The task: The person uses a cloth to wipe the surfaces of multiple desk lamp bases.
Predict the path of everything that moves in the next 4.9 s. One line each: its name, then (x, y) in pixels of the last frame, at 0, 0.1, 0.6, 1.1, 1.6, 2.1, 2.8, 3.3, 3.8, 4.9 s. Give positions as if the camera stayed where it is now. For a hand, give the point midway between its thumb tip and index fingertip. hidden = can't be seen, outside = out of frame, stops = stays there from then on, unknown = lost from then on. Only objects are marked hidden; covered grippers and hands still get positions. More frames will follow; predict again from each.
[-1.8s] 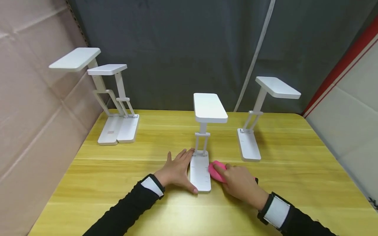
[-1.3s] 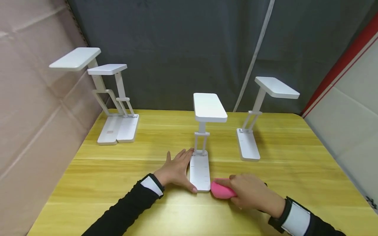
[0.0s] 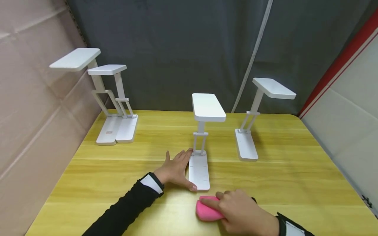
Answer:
pink cloth: (208, 209) (198, 210) (201, 201) (194, 208) (206, 200) (217, 176) (208, 187) (200, 160) (198, 173) (213, 153)
right hand: (213, 211) (203, 213) (207, 202) (199, 214) (209, 201) (221, 178) (213, 187) (204, 163) (201, 174) (216, 157)

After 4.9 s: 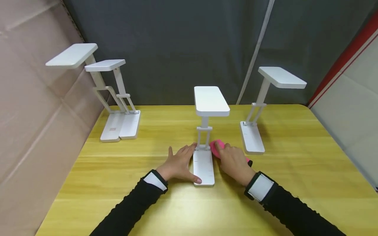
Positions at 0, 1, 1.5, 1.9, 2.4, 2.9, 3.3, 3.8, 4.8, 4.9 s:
pink cloth: (218, 148) (218, 144) (219, 166) (225, 180) (218, 157) (223, 187) (207, 156) (210, 181) (202, 175) (206, 178)
right hand: (221, 152) (221, 146) (222, 171) (230, 181) (222, 161) (230, 190) (212, 159) (214, 186) (207, 181) (211, 183)

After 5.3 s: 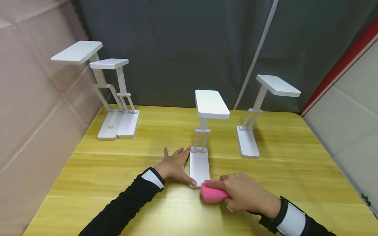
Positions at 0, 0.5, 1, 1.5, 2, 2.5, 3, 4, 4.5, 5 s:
pink cloth: (213, 192) (190, 198) (213, 200) (197, 197) (218, 194) (206, 158) (210, 177) (199, 177) (222, 157) (216, 160)
right hand: (217, 194) (195, 201) (218, 201) (204, 198) (223, 192) (211, 160) (213, 180) (204, 179) (224, 160) (220, 163)

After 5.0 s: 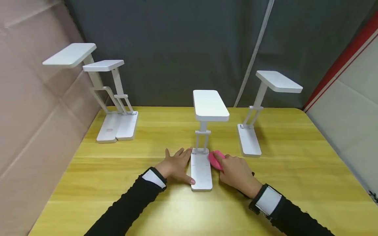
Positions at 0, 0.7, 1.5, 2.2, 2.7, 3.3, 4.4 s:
pink cloth: (216, 160) (226, 178) (221, 185) (201, 201) (215, 205) (212, 200) (239, 212)
white folding desk lamp: (203, 132) (203, 132) (203, 132) (203, 132) (203, 132) (203, 132) (218, 112)
right hand: (221, 163) (229, 179) (226, 188) (207, 201) (218, 204) (218, 201) (243, 214)

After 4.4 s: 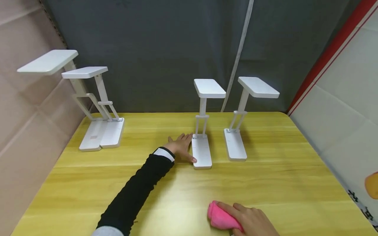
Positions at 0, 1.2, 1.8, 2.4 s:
pink cloth: (223, 217) (219, 221) (215, 221) (214, 220)
white folding desk lamp: (105, 103) hidden (117, 113) (162, 143)
right hand: (228, 218) (216, 226) (218, 222) (219, 221)

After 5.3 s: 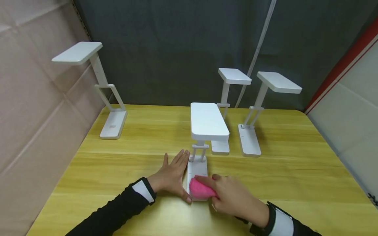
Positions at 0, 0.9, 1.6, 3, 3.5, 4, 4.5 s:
pink cloth: (201, 189) (200, 202) (208, 174) (215, 175) (219, 199) (214, 165) (217, 195)
right hand: (206, 190) (206, 205) (211, 176) (219, 180) (226, 200) (216, 168) (221, 200)

